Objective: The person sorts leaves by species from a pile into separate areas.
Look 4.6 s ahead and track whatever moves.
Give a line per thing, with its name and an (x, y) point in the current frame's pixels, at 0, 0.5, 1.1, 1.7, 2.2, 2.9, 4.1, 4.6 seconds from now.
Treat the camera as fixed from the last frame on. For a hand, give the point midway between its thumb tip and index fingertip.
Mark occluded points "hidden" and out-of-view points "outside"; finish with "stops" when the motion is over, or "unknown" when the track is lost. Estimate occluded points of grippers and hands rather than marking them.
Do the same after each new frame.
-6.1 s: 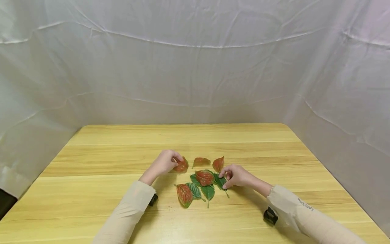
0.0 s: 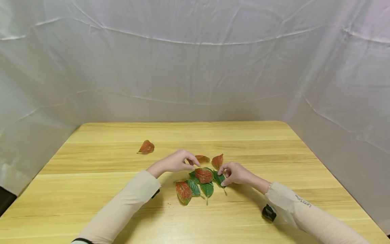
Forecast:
small dark green leaf: (219, 179) (219, 179) (219, 179) (219, 179) (221, 180) (223, 179) (232, 168) (232, 156)
left hand: (199, 168) (202, 172) (202, 174) (200, 175) stops
right hand: (220, 181) (221, 181) (221, 181) (221, 181) (220, 182) (225, 182) (235, 169) (236, 156)

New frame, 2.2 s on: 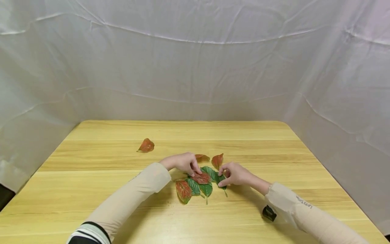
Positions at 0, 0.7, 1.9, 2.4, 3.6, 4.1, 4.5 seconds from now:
small dark green leaf: (221, 179) (223, 178) (232, 167) (232, 156) (232, 144) stops
right hand: (220, 181) (225, 181) (235, 169) (236, 156) (234, 145) (237, 145) (238, 146)

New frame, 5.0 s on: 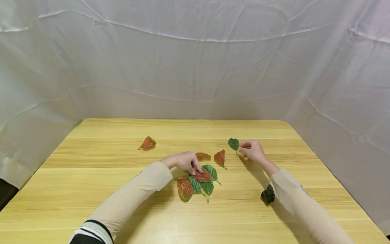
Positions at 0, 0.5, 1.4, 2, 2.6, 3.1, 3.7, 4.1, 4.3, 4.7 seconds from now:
red veined leaf: (202, 176) (202, 176) (202, 176) (200, 175) (199, 174) (199, 175) (196, 172) (193, 167) (189, 164) (181, 155)
left hand: (200, 174) (199, 173) (199, 173) (198, 172) (197, 171) (197, 171) (194, 167) (191, 163) (187, 161) (180, 153)
right hand: (241, 148) (240, 152) (237, 158) (228, 165) (219, 173) (216, 176) stops

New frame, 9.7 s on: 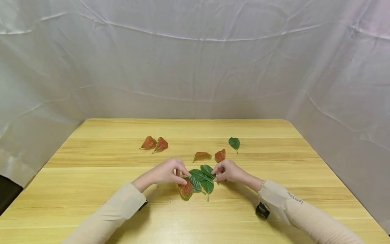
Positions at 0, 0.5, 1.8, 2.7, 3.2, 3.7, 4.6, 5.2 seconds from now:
green oval leaf: (208, 171) (208, 171) (210, 175) (217, 171) (226, 167) (234, 164) (246, 156) (247, 147)
left hand: (190, 180) (188, 185) (184, 188) stops
right hand: (215, 178) (215, 178) (215, 179) (221, 174) (229, 169) (237, 166) (249, 157) (250, 148)

